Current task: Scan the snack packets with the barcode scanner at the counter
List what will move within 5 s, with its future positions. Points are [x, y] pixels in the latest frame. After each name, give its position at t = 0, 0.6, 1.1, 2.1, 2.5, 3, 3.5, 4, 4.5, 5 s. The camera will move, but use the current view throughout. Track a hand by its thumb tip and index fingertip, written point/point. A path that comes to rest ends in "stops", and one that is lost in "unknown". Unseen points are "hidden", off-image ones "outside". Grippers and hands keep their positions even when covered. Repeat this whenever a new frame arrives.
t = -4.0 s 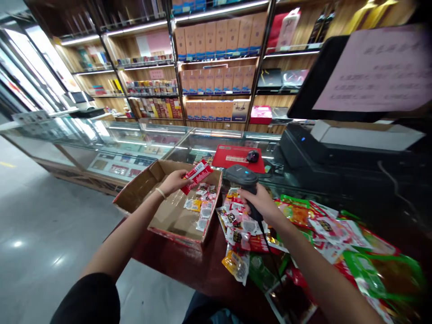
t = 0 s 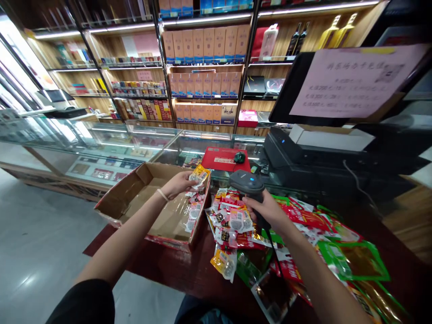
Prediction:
dark grey barcode scanner: [250, 190] [300, 204] [360, 227] [277, 197] [241, 189] [239, 191] [249, 192] [270, 196] [306, 217] [323, 216]
small yellow snack packet: [198, 176] [226, 181] [257, 216] [245, 222] stops
small pink snack packet: [194, 212] [194, 212] [194, 212] [194, 212] [194, 212] [196, 208] [191, 185] [224, 182] [262, 191] [263, 202]
left hand: [202, 184]/[202, 179] [230, 188]/[227, 186] [253, 216]/[262, 216] [202, 179]/[201, 177] [191, 190]/[190, 187] [195, 218]/[195, 206] [190, 185]/[190, 182] [222, 180]/[221, 175] [256, 188]/[254, 184] [253, 198]/[250, 199]
right hand: [241, 198]/[247, 193] [288, 210]/[296, 215] [342, 230]/[351, 241] [266, 203]/[274, 212] [231, 196]/[241, 199] [231, 200]/[240, 202] [239, 200]/[246, 202] [260, 203]/[267, 202] [294, 222]/[298, 221] [309, 219]/[319, 227]

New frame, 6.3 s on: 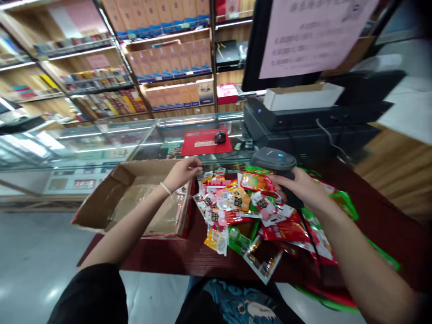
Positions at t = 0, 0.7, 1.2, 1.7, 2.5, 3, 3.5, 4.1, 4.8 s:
dark grey barcode scanner: [279, 168] [193, 160] [181, 162] [185, 165] [247, 177] [272, 188] [302, 191] [286, 184] [206, 175]
small pink snack packet: [177, 181] [177, 181] [177, 180] [153, 170] [193, 170] [219, 174] [229, 189] [230, 196] hidden
left hand: [201, 170]/[200, 168] [165, 178]/[164, 176] [181, 188]/[175, 179] [157, 174]/[154, 175] [193, 179]/[185, 163] [216, 180]/[212, 169] [235, 186]/[233, 185] [228, 184]/[229, 178] [165, 190]/[165, 185]
right hand: [267, 178]/[277, 179] [187, 168]/[195, 167] [177, 170]/[183, 168] [178, 172]/[186, 170] [237, 187]/[246, 189] [261, 197]/[267, 197] [290, 198]/[299, 200] [275, 191]/[283, 194] [199, 186]/[210, 185]

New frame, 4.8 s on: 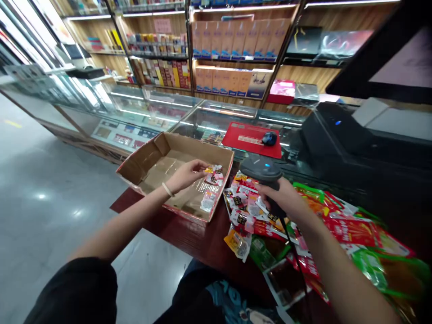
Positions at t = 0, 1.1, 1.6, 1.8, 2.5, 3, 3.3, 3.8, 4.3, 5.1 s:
dark grey barcode scanner: [265, 176] [235, 161] [276, 174] [301, 186] [413, 240] outside [426, 249] [385, 221] [292, 177] [251, 159]
small pink snack packet: [208, 202] [204, 187] [217, 158] [236, 161] [279, 193] [281, 193] [267, 199] [267, 199] [267, 199] hidden
left hand: [208, 174]/[207, 169] [201, 187]/[202, 184] [215, 158]/[210, 158] [234, 162]/[227, 163] [289, 196]/[277, 192] [285, 197]/[288, 192] [276, 194]/[280, 192] [281, 192]/[285, 188] [210, 158]/[212, 156] [220, 184]/[224, 171]
right hand: [254, 185]/[262, 187] [226, 168]/[234, 167] [263, 182]/[268, 178] [285, 194]/[290, 184] [380, 240]/[383, 246] [412, 258]/[413, 266] [398, 248]/[399, 260] [360, 223]/[366, 234] [276, 186]/[284, 189] [241, 165]/[249, 168]

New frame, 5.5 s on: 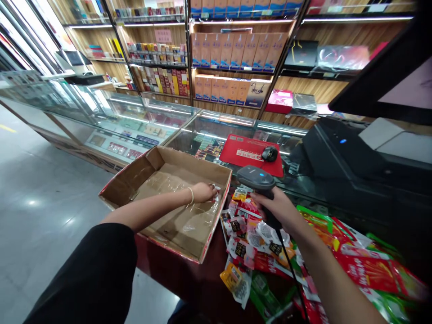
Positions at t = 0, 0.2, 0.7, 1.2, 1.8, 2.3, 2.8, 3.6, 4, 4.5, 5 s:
dark grey barcode scanner: [261, 186] [273, 195] [308, 225] [364, 254] [378, 277] outside outside [321, 230] [269, 202] [263, 200] [291, 217]
small pink snack packet: [215, 191] [207, 188] [207, 181] [236, 185] [291, 200] [309, 228] [315, 258] [291, 253] hidden hidden hidden
small yellow snack packet: [205, 190] [205, 190] [205, 190] [205, 190] [205, 190] [205, 190] [205, 190] [205, 190] [205, 190] [204, 187] [212, 175]
left hand: [215, 198]/[214, 196] [205, 188]/[202, 187] [202, 180]/[204, 180] [235, 179]/[234, 176] [282, 189]/[272, 184] [302, 225]/[292, 222] [298, 256]/[310, 249] [212, 178]/[213, 174] [201, 183]/[202, 179] [201, 192]/[206, 187] [217, 173]/[215, 170]
right hand: [249, 194]/[257, 196] [260, 204]/[268, 206] [291, 237]/[297, 237] [337, 262]/[341, 273] [354, 283]/[359, 286] outside outside [301, 236]/[312, 246] [254, 211]/[268, 217] [249, 209]/[259, 210] [273, 227]/[284, 232]

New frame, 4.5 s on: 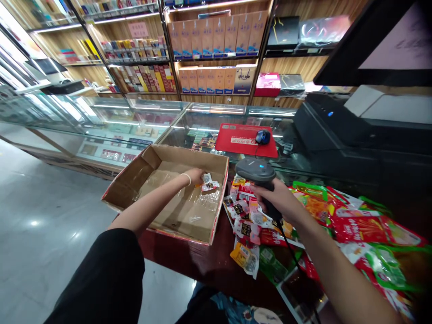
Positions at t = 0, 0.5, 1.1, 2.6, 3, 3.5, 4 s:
dark grey barcode scanner: [260, 178] [286, 188] [341, 207] [420, 233] [383, 217] [290, 184] [269, 180]
small yellow snack packet: [204, 178] [209, 163] [242, 154] [266, 207] stops
left hand: [202, 183]/[206, 178] [213, 160]/[211, 159] [244, 156]/[241, 151] [264, 197]/[274, 187] [252, 170]/[252, 164] [204, 176]/[204, 171] [206, 192]/[207, 187]
right hand: [248, 188]/[258, 188] [271, 199]/[282, 203] [320, 215]/[325, 217] [396, 239]/[394, 241] [359, 223]/[363, 228] [275, 194]/[284, 193] [256, 190]/[267, 190]

